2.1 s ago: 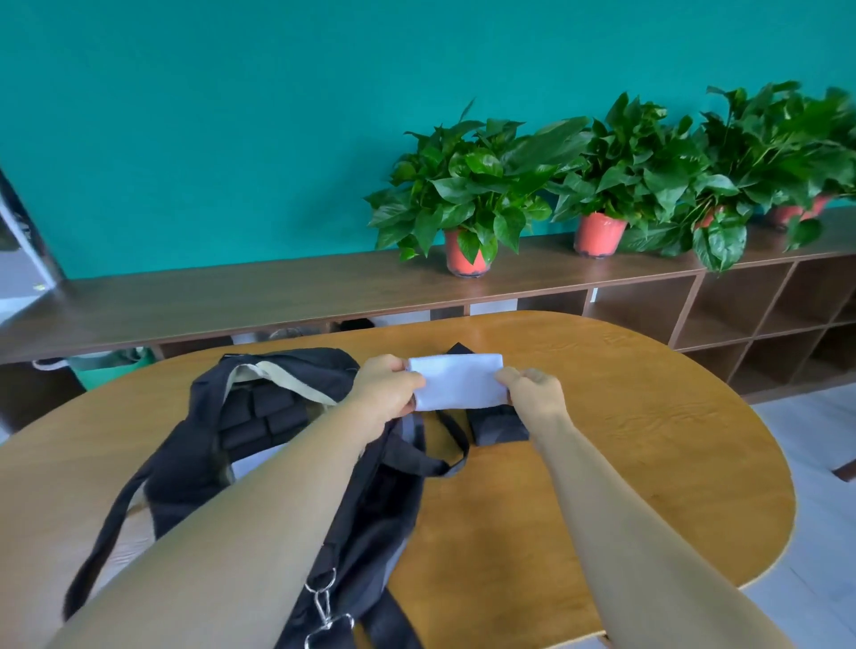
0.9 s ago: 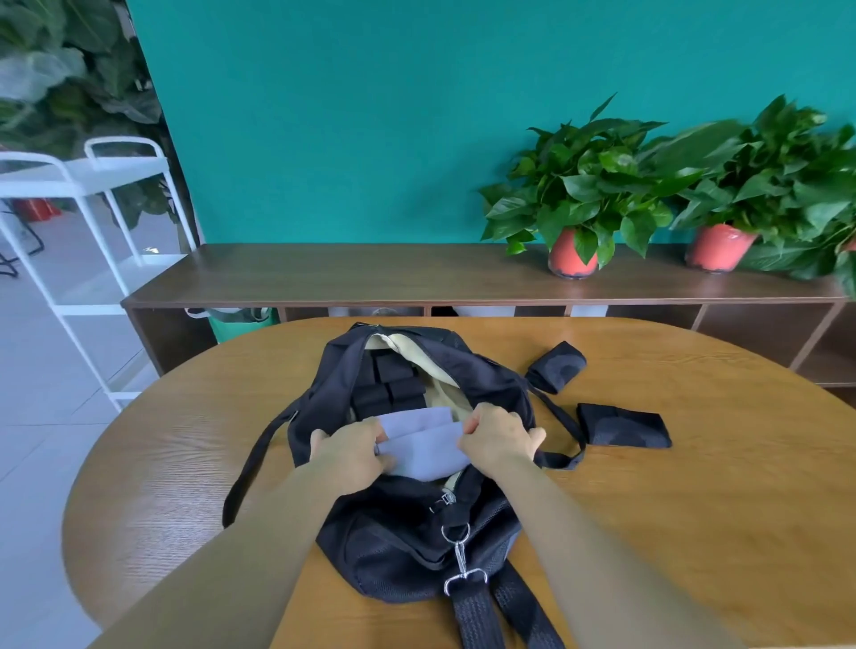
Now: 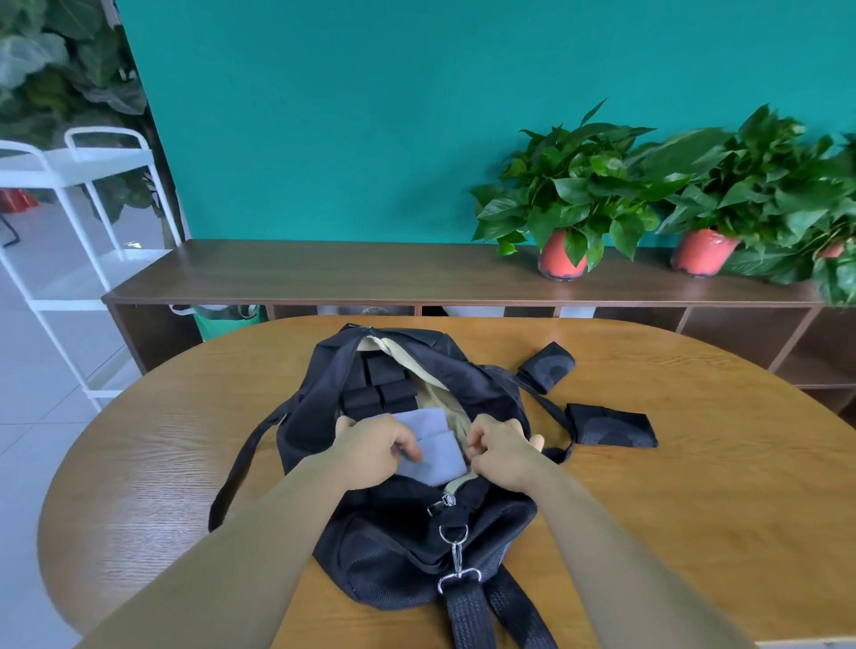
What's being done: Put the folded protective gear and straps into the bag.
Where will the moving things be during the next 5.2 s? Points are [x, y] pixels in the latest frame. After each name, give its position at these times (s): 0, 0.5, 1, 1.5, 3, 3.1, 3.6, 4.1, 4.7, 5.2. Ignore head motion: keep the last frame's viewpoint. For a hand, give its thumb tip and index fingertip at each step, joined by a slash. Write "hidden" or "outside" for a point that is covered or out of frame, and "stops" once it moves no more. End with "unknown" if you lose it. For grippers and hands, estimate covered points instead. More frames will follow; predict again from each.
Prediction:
folded black protective pad: [547, 367] [547, 367] [547, 367] [547, 367] [562, 370] [540, 370] [411, 407] [403, 424] [405, 422] [416, 419]
left hand: [395, 445]/[421, 462] [391, 450]/[457, 459] [405, 425]/[464, 444] [559, 388]/[583, 388] [545, 361]/[546, 354] [519, 364]/[522, 356] [375, 401]/[356, 377] [358, 426]/[367, 423] [380, 449]/[401, 424] [393, 432]/[411, 402]
right hand: [480, 458]/[467, 451] [494, 463]/[471, 454] [520, 427]/[493, 426] [632, 424]/[633, 422] [599, 373]/[603, 358] [579, 373]/[578, 357] [453, 398]/[455, 387] [447, 408]/[437, 409] [436, 424]/[423, 421] [453, 420]/[436, 408]

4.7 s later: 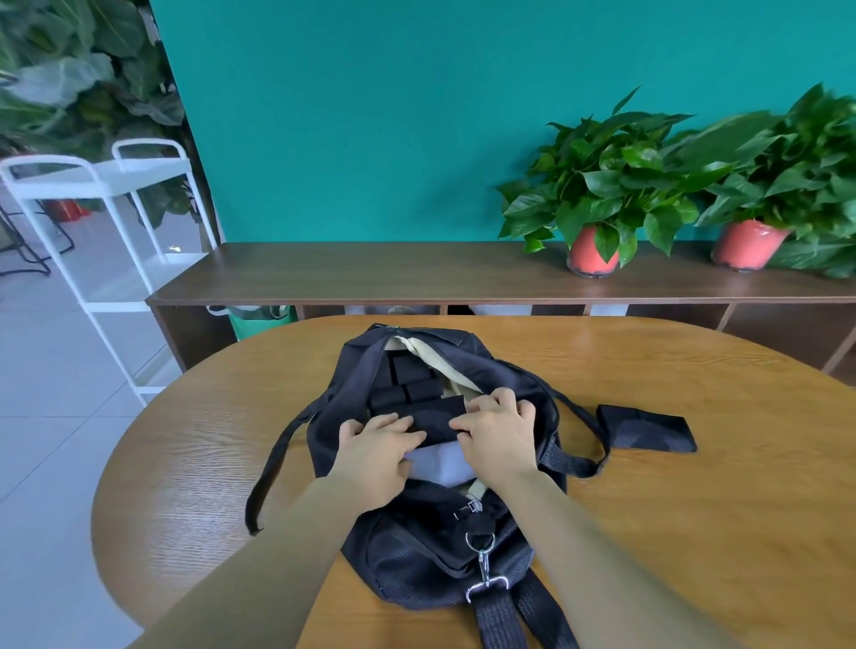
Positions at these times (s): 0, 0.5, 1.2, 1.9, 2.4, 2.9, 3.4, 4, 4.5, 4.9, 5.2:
folded black protective pad: [646, 430] [646, 430] [655, 429] [646, 440] [609, 398] [442, 441] [439, 451] [437, 460] stops
left hand: [406, 448]/[427, 423] [419, 432]/[437, 402] [627, 416]/[632, 394] [622, 442]/[608, 427] [595, 372]/[574, 359] [413, 436]/[403, 416] [404, 438]/[385, 430] [406, 451]/[403, 448] [424, 460]/[434, 424] [432, 457]/[431, 422] [419, 447]/[413, 401]
right hand: [462, 424]/[449, 421] [479, 420]/[462, 408] [706, 435]/[697, 427] [681, 437]/[689, 437] [638, 395]/[655, 397] [480, 426]/[490, 417] [474, 432]/[487, 430] [467, 441]/[479, 441] [459, 459]/[454, 461] [467, 469]/[447, 467] [470, 436]/[456, 408]

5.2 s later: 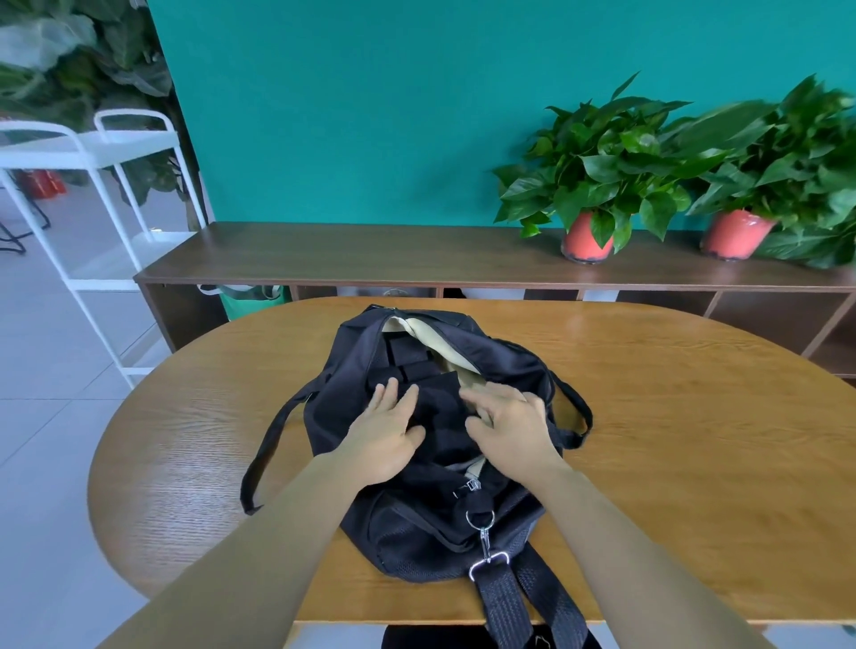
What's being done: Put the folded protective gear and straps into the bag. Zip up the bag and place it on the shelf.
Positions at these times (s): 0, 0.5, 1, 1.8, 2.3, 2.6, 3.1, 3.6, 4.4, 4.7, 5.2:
black duffel bag: [431, 448] [431, 448] [436, 445] [454, 436] [458, 441] [455, 438] [456, 434] [447, 435] [444, 440] [447, 436] [443, 430]
folded black protective pad: [440, 435] [497, 409] stops
left hand: [419, 423]/[413, 379] [420, 430]/[396, 396] [365, 376]/[380, 338] [392, 377]/[397, 316] [379, 355]/[391, 315] [368, 376]/[374, 365] [356, 382]/[358, 383] [349, 375]/[345, 385] [373, 367]/[382, 363] [362, 359]/[376, 354] [328, 359]/[346, 370]
right hand: [470, 411]/[456, 384] [439, 428]/[453, 395] [499, 438]/[530, 390] [546, 386]/[539, 336] [570, 428]/[569, 400] [561, 397]/[554, 370] [430, 438]/[431, 403] [364, 429]/[350, 405] [551, 401]/[554, 379] [573, 396]/[558, 390] [602, 395]/[579, 386]

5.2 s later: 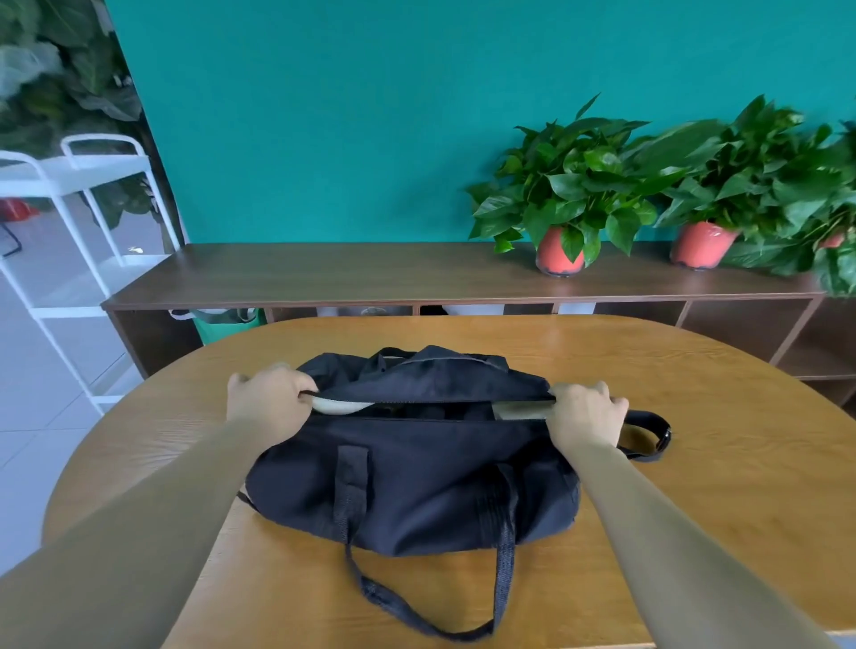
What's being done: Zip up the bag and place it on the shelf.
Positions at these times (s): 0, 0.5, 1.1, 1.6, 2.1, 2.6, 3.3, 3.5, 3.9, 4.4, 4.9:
black duffel bag: [415, 455] [421, 461] [427, 461] [447, 456] [441, 442] [442, 441] [444, 451] [442, 449] [427, 444] [427, 447] [439, 450]
left hand: [296, 386]/[315, 396] [320, 384]/[328, 398] [357, 385]/[377, 392] [502, 381]/[511, 367] [587, 371]/[576, 385] [546, 363]/[539, 383] [450, 368]/[445, 387] [404, 364]/[399, 384] [306, 363]/[301, 384] [309, 378]/[318, 353] [331, 390]/[339, 399]
right hand: [572, 412]/[551, 403] [567, 392]/[558, 399] [558, 424]/[551, 409] [579, 417]/[573, 409] [593, 397]/[579, 394] [594, 388]/[583, 379] [588, 379]/[579, 367] [585, 378]/[576, 366] [579, 378]/[574, 365] [566, 380]/[568, 354] [546, 391]/[535, 389]

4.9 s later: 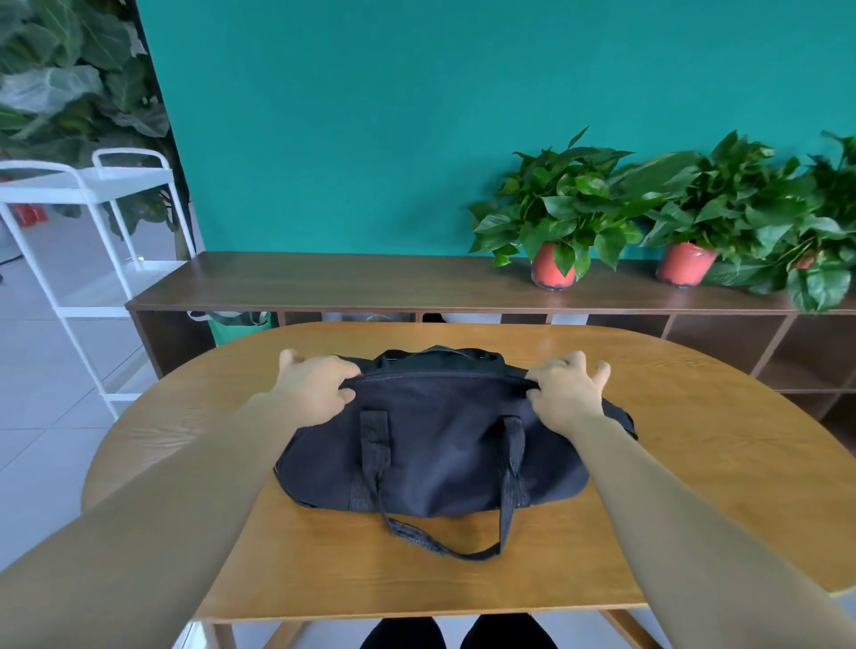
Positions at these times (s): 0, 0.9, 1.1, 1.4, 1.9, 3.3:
black duffel bag: [441, 436] [415, 342] [408, 303] [388, 230] [370, 164] [381, 244]
left hand: [347, 380]/[353, 388] [352, 290]/[335, 302] [341, 254]/[328, 269] [319, 180]/[295, 193] [312, 117]/[293, 131] [366, 266]/[368, 218]
right hand: [538, 385]/[528, 385] [503, 280]/[496, 281] [496, 240]/[487, 246] [472, 168]/[465, 176] [443, 123]/[437, 132] [395, 246]/[405, 208]

